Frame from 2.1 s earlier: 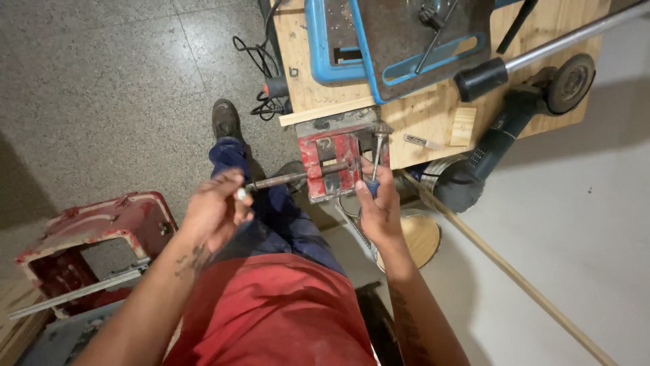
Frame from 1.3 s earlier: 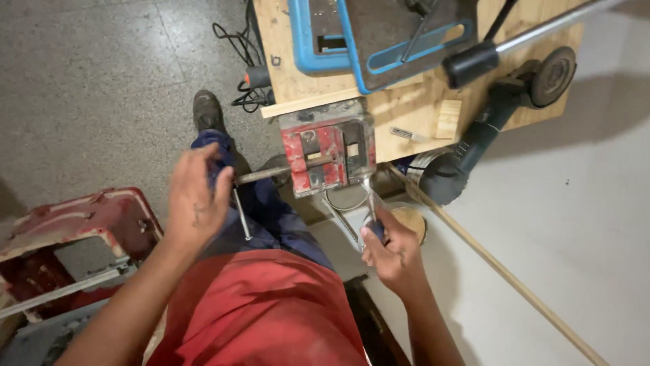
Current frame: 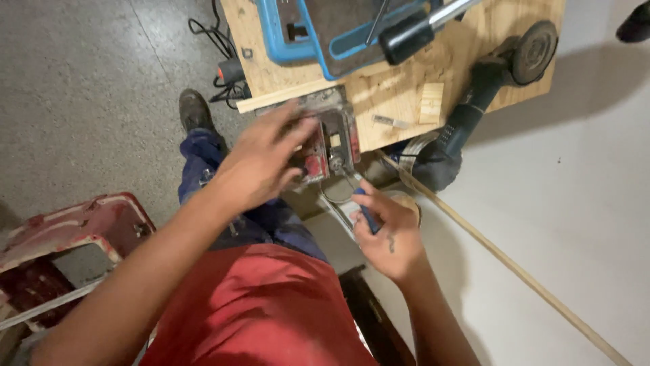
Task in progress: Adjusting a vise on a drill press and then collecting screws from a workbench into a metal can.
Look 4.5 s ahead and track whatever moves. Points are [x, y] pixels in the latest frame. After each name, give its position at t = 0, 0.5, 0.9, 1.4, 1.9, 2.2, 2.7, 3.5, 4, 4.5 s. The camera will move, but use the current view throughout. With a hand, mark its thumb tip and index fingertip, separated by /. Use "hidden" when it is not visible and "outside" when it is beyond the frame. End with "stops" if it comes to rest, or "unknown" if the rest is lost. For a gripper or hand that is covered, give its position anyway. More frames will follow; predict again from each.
red metal vise: [320, 144] [308, 144] [311, 143] [309, 144] [311, 144] [314, 157] [320, 150] [315, 142] [319, 144] [321, 152]
blue-handled screwdriver: [360, 193] [358, 185] [357, 186] [354, 194] [358, 186] [354, 191] [357, 183] [354, 171] [351, 172] [351, 182]
round metal gear with bearing: [336, 163] [336, 163] [336, 163] [336, 163] [336, 163] [336, 163] [336, 163] [336, 163] [337, 149] [337, 137]
left hand: [300, 170]/[309, 122] [176, 144]/[176, 132] [188, 175]/[217, 190] [208, 194]/[220, 179] [211, 144]/[190, 136] [303, 174]/[330, 142] [311, 177]/[332, 138] [283, 129]/[277, 104] [334, 170]/[336, 134] [331, 143]/[326, 142]
right hand: [358, 217]/[353, 197] [357, 204]/[356, 190] [358, 204]/[358, 190] [355, 222]/[350, 200] [362, 214]/[355, 192] [353, 219]/[349, 193] [361, 209]/[357, 189] [351, 198]/[349, 181] [356, 205]/[348, 181] [354, 210]/[349, 191]

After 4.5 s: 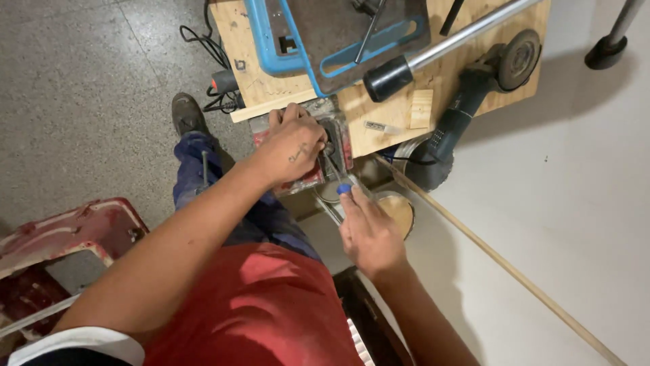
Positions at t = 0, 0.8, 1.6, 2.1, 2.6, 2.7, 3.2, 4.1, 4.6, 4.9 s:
red metal vise: [313, 158] [312, 166] [311, 151] [301, 150] [316, 138] stops
blue-handled screwdriver: [343, 187] [344, 165] [346, 192] [351, 183] [368, 159] [365, 155] [369, 153] [369, 145] stops
round metal gear with bearing: [328, 147] hidden hidden [348, 131] stops
left hand: [323, 148]/[318, 148] [322, 142]/[320, 149] [331, 163]/[327, 145] [257, 183]/[240, 185] [272, 166]/[269, 161] [271, 177]/[270, 159] [238, 166]/[238, 163] [253, 192]/[250, 180] [253, 188]/[239, 185] [257, 172]/[233, 173]
right hand: [347, 214]/[342, 196] [351, 186]/[355, 183] [352, 215]/[344, 200] [360, 205]/[350, 190] [378, 183]/[370, 169] [378, 179]/[373, 173] [380, 180]/[381, 181] [379, 164]/[374, 163] [378, 167]/[375, 160] [374, 166]/[377, 166]

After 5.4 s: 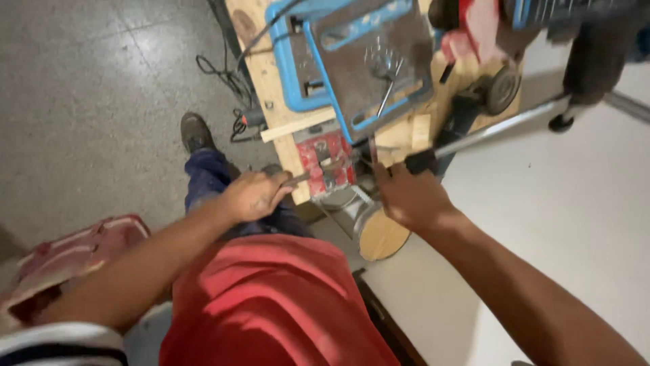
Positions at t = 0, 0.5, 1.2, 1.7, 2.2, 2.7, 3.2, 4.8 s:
blue-handled screwdriver: [374, 169] [383, 169] [382, 174] [376, 177] [378, 181] [375, 180] [373, 182] [377, 162]
left hand: [291, 189]/[287, 183] [290, 185]/[282, 181] [288, 184]/[277, 189] [287, 184]/[275, 188] [287, 186]/[274, 190] [289, 183]/[275, 188] [288, 182]/[275, 187] [289, 184]/[281, 184]
right hand: [386, 192]/[381, 166] [393, 177]/[386, 181] [390, 176]/[383, 159] [381, 183]/[380, 173] [377, 191]/[378, 178] [378, 188]/[375, 176] [376, 188]/[375, 177] [396, 179]/[376, 159]

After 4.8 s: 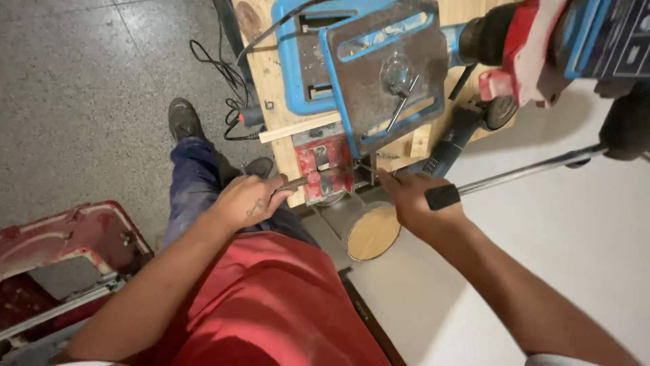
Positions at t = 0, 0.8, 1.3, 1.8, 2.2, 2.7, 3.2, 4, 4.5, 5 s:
blue-handled screwdriver: [380, 175] [388, 171] [390, 185] [386, 179] [385, 186] [378, 178] [375, 179] [373, 166] [385, 174] [385, 169]
left hand: [287, 192]/[279, 191] [289, 193]/[278, 188] [288, 194]/[278, 191] [270, 177]/[266, 192] [262, 172]/[258, 185] [264, 174]/[257, 182] [262, 175]/[254, 184] [266, 175]/[253, 183] [268, 180]/[256, 187] [267, 179]/[260, 189]
right hand: [398, 194]/[379, 171] [409, 179]/[414, 173] [386, 191]/[378, 177] [391, 198]/[380, 180] [385, 190]/[384, 193] [380, 190]/[381, 183] [383, 187]/[376, 183] [382, 186]/[379, 175] [388, 176]/[404, 183] [385, 172]/[406, 183]

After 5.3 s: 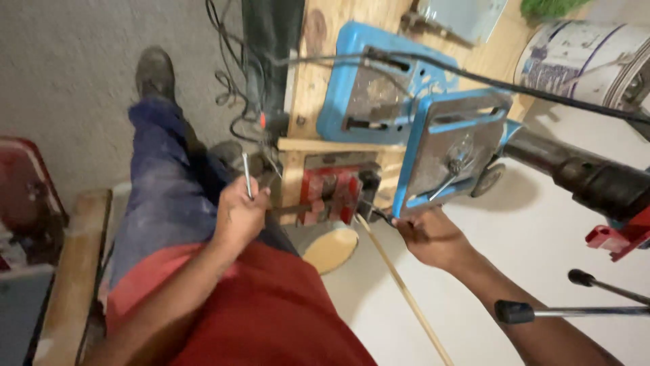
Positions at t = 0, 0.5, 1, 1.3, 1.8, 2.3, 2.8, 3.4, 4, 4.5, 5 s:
red metal vise: [335, 190] [334, 183] [336, 187] [339, 180] [339, 183] [337, 184] [336, 180] [336, 183] [335, 174] stops
blue-handled screwdriver: [391, 221] [384, 207] [390, 210] [394, 204] [392, 205] [393, 208] [391, 206] [383, 218] [373, 222] [346, 227] [345, 247]
left hand: [263, 186]/[252, 194] [263, 184]/[250, 188] [266, 188]/[254, 190] [267, 188]/[254, 192] [263, 185]/[255, 193] [262, 183]/[254, 191] [272, 186]/[243, 159] [281, 194]/[260, 214] [254, 186]/[252, 148] [286, 213]/[286, 191] [362, 201]/[359, 194]
right hand: [397, 220]/[405, 237] [388, 223]/[394, 213] [388, 216]/[399, 219] [387, 211]/[412, 226] [386, 209]/[417, 231] [389, 208]/[406, 222] [392, 217]/[402, 222] [388, 226]/[398, 235] [371, 245]/[380, 222] [341, 233]/[347, 219] [334, 254]/[343, 241]

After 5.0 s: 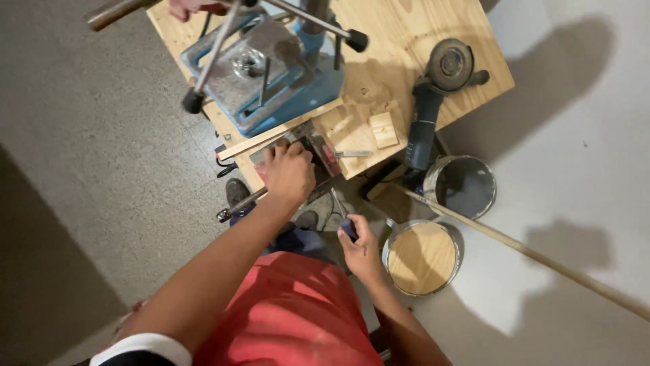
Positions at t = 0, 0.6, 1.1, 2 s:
blue-handled screwdriver: [345, 221] [374, 236] [384, 182] [378, 122]
round metal gear with bearing: hidden hidden [360, 174] [365, 271]
left hand: [312, 167]/[307, 164] [301, 164]/[303, 161] [347, 170]/[328, 159] [347, 276]/[342, 251]
right hand: [341, 233]/[347, 218] [369, 244]/[375, 232] [378, 192]/[388, 176] [371, 150]/[363, 145]

